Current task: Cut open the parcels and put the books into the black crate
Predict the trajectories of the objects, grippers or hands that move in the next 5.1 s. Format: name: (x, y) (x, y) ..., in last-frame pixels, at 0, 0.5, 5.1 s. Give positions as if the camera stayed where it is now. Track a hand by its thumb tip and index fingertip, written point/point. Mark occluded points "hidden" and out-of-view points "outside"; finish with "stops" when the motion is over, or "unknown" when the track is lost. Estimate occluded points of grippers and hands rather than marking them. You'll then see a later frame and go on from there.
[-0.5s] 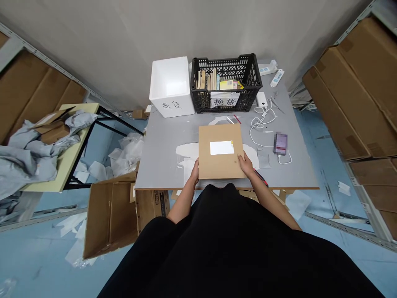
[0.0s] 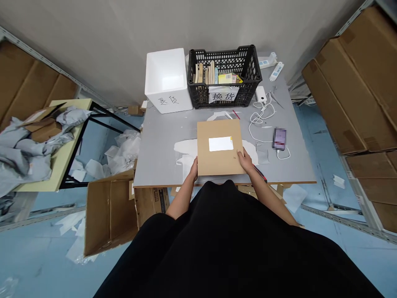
right hand: (238, 151)/(239, 146) (238, 151)/(239, 146) (252, 147)/(243, 150)

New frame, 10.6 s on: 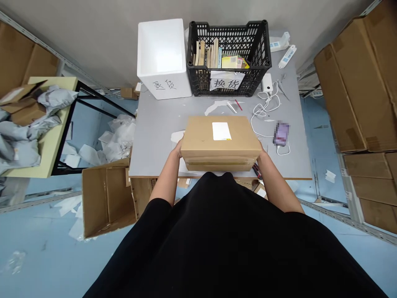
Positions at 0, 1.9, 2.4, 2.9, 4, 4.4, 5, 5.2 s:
brown cardboard parcel with white labels: (221, 143) (218, 140) (220, 138) (219, 147) (220, 148) (218, 149) (214, 147) (213, 147)
red and black utility knife: (257, 171) (257, 171) (257, 171) hidden (258, 170) (258, 139) (196, 144) (194, 143)
left hand: (189, 133)/(194, 137) (189, 126)/(195, 132) (189, 136)/(192, 135) (184, 143)/(188, 144) (190, 155)/(186, 139) (189, 154)/(183, 134) (187, 155)/(186, 137) (188, 155)/(186, 137)
right hand: (248, 135)/(246, 140) (247, 130)/(245, 133) (251, 140)/(249, 138) (249, 149)/(248, 145) (255, 166)/(258, 163) (258, 147)/(256, 136) (203, 149)/(186, 144) (201, 148)/(184, 143)

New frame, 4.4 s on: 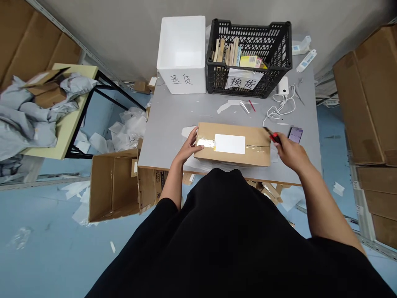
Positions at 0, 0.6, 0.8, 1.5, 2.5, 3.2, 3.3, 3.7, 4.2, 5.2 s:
red and black utility knife: (275, 138) (213, 137) (212, 136) (215, 139) (268, 146) (289, 150) (290, 151) (293, 152) (297, 163) (292, 162)
left hand: (203, 147)/(199, 127) (201, 148)/(201, 130) (202, 148)/(201, 130) (200, 150)/(201, 132) (203, 149)/(202, 131) (204, 150)/(201, 130) (204, 150)/(201, 130) (205, 150)/(202, 130) (227, 148)/(222, 130) (264, 170)/(264, 141)
right hand: (273, 146)/(272, 136) (218, 143)/(201, 137) (216, 142)/(199, 136) (217, 146)/(203, 139) (265, 152)/(253, 148) (290, 157)/(270, 147) (292, 158)/(272, 147) (294, 160)/(275, 149) (291, 158)/(284, 145) (284, 157)/(279, 144)

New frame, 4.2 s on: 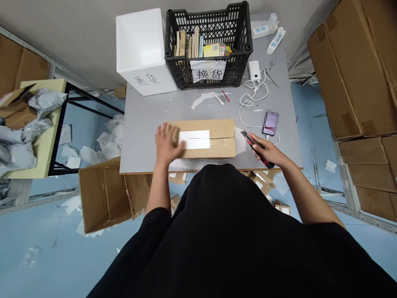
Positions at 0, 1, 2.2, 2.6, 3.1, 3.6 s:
red and black utility knife: (257, 149) (251, 150) (252, 169) (250, 158) hidden hidden
left hand: (189, 144)/(182, 126) (228, 160)/(226, 132) (228, 159)/(225, 133) (224, 153)/(221, 132) (153, 130)/(158, 126) unknown
right hand: (253, 145)/(248, 133) (245, 145)/(242, 132) (246, 164)/(242, 150) (247, 153)/(248, 148) (240, 154)/(241, 151) (233, 148)/(230, 143)

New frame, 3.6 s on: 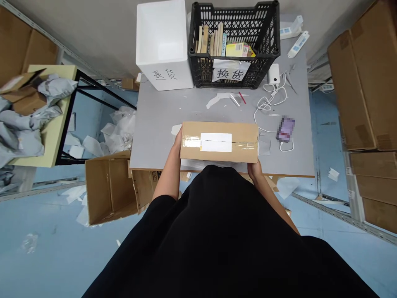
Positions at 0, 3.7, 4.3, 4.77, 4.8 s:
brown cardboard parcel with white labels: (220, 142) (214, 133) (220, 131) stops
red and black utility knife: hidden hidden (253, 155) (265, 146) (264, 146)

